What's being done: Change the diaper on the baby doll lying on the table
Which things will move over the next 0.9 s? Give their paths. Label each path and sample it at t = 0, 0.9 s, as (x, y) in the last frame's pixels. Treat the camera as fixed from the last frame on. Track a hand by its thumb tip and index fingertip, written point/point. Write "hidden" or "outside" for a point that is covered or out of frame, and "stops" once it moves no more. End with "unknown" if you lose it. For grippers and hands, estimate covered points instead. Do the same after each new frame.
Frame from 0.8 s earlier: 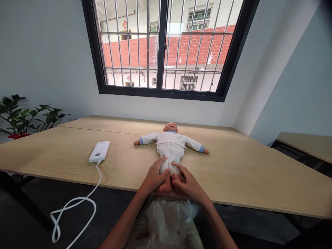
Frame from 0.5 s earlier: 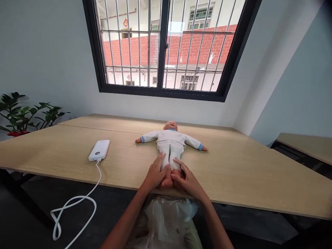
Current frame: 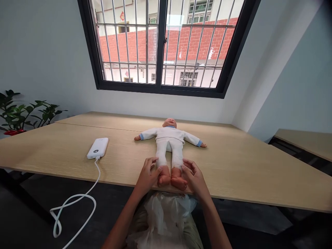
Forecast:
left hand: (160, 166)/(160, 160) (158, 165)/(146, 173)
right hand: (183, 165)/(182, 161) (191, 160)/(194, 175)

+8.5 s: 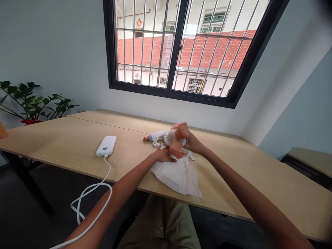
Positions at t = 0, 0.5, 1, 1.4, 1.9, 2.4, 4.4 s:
baby doll in white outfit: (174, 138) (177, 138) (179, 147) (182, 146) stops
white disposable diaper: hidden (176, 169) (169, 167) (179, 168) (179, 166) (179, 167) (180, 145)
right hand: (178, 143)/(174, 133) (186, 138)/(178, 124) (176, 170)/(165, 162) (192, 156)/(195, 155) (197, 157)/(197, 157) (203, 158)/(204, 156) (190, 140)/(192, 145)

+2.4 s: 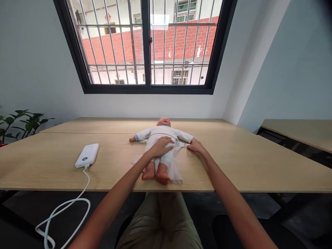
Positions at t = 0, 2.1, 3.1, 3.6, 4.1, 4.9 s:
white disposable diaper: (168, 159) (163, 138) (165, 143) (165, 142) stops
left hand: (172, 145)/(173, 143) (158, 132)/(157, 132) (173, 150)/(177, 142) (174, 152)/(179, 144) (173, 153)/(178, 146) (172, 146)/(176, 138)
right hand: (188, 146)/(188, 143) (171, 131)/(175, 136) (180, 145)/(186, 145) (179, 138)/(183, 142) (171, 134)/(173, 138) (173, 129)/(173, 132)

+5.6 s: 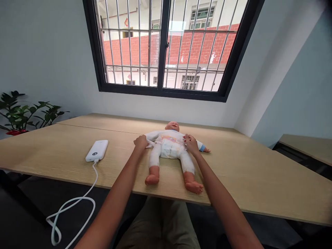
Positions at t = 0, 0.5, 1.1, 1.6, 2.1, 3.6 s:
left hand: (148, 145)/(146, 143) (149, 148)/(148, 145) (149, 137)/(146, 136) (162, 136)/(161, 136) (164, 143)/(163, 138) (163, 144)/(170, 141)
right hand: (186, 133)/(183, 139) (169, 134)/(168, 135) (152, 145)/(153, 143) (162, 136)/(162, 137) (167, 135)/(168, 138) (178, 143)/(174, 141)

